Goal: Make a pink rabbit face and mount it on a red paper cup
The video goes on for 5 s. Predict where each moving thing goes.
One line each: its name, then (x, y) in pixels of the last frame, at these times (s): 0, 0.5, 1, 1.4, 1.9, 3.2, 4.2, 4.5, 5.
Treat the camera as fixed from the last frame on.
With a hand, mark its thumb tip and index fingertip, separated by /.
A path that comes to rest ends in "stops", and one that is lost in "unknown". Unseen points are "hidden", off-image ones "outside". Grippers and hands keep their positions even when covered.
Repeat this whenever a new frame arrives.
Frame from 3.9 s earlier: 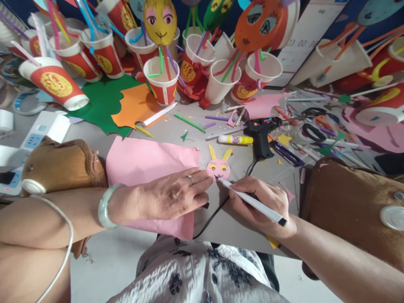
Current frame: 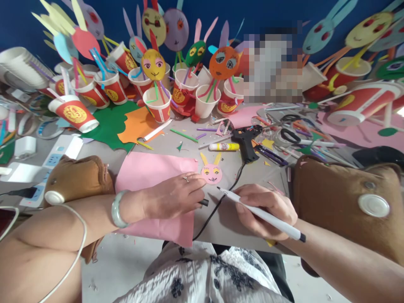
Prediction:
white marker with black ends: (261, 215) (258, 221) (237, 210) (233, 204) (224, 206) (307, 114) hidden hidden hidden
pink paper sheet: (157, 185) (157, 185) (157, 185) (157, 185) (157, 185) (157, 185) (157, 185) (161, 191) (158, 195)
left hand: (199, 203)/(197, 201) (200, 199)/(201, 196) (202, 201)/(202, 196) (201, 197)/(194, 196) (204, 207)/(191, 205) (199, 181)/(192, 150) (183, 179)/(187, 160) (182, 181)/(184, 162) (164, 174)/(180, 169)
right hand: (239, 200)/(244, 203) (237, 213)/(241, 216) (228, 212)/(221, 205) (229, 204)/(224, 199) (227, 208)/(217, 200) (290, 127)/(283, 123) (224, 162)/(220, 161) (222, 161)/(218, 164) (222, 159)/(219, 162)

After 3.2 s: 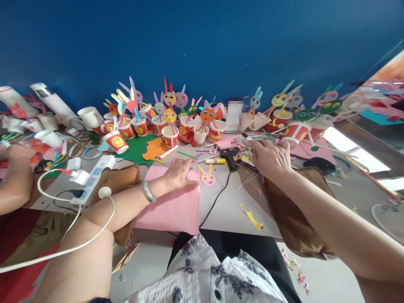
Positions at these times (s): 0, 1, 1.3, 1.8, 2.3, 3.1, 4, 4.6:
pink paper sheet: (172, 200) (172, 200) (170, 200) (169, 203) (166, 204) (165, 206) (166, 206) (169, 204)
left hand: (201, 184)/(194, 163) (189, 185)/(191, 171) (189, 186)/(189, 173) (176, 179)/(187, 177) (167, 193)/(171, 186) (164, 197)/(165, 193) (165, 200)/(166, 194) (180, 188)/(180, 183)
right hand: (249, 146)/(247, 144) (216, 170)/(214, 170) (215, 170)/(213, 173) (215, 168)/(213, 171) (202, 182)/(200, 185) (185, 183)/(186, 186) (181, 190)/(179, 195) (202, 196)/(202, 201)

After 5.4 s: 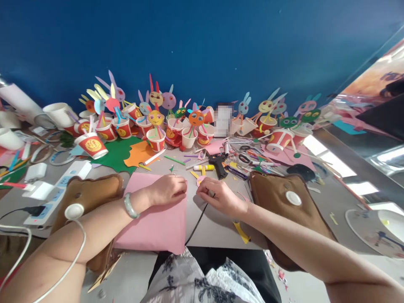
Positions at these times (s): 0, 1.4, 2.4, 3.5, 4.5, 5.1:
left hand: (184, 192)/(182, 195) (196, 193)/(195, 196) (186, 205)/(185, 211) (181, 208)/(187, 209) (193, 210)/(188, 208) (190, 208)/(188, 210)
right hand: (199, 191)/(199, 196) (197, 194)/(198, 193) (196, 196)/(198, 201) (204, 192)/(203, 194) (205, 201)/(198, 200) (200, 210)/(196, 211)

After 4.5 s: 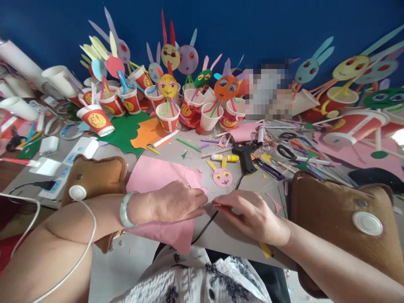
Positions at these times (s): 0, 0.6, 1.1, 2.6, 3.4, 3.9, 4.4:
small pink paper cutout: (205, 191) (205, 191) (205, 191) (210, 195) (214, 191) stops
left hand: (204, 209)/(199, 204) (201, 206)/(198, 206) (198, 203)/(199, 204) (197, 209)/(201, 207) (202, 226)/(202, 208) (203, 235)/(207, 207) (201, 232)/(209, 207)
right hand: (222, 205)/(212, 202) (214, 212)/(208, 212) (212, 206)/(209, 210) (218, 192)/(213, 196) (221, 196)/(218, 196) (216, 202)/(214, 192) (218, 202)/(215, 198)

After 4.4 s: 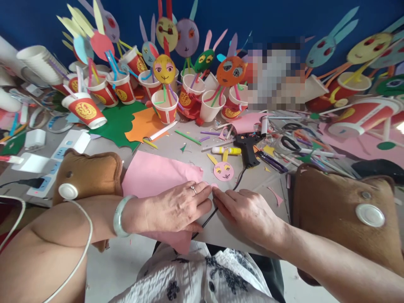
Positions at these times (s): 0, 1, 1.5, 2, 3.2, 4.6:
white marker with pink tip: hidden hidden hidden (393, 106) (248, 204) (229, 214)
pink marker cap: hidden hidden hidden hidden (215, 208) (206, 208)
left hand: (202, 227)/(210, 202) (200, 225)/(205, 203) (200, 226)/(203, 205) (201, 224)/(202, 204) (205, 222)/(205, 201) (206, 209)/(203, 203)
right hand: (220, 197)/(215, 192) (327, 145)/(333, 151) (326, 140)/(342, 147) (371, 123)/(382, 122) (223, 207)/(229, 205) (245, 212)/(228, 209)

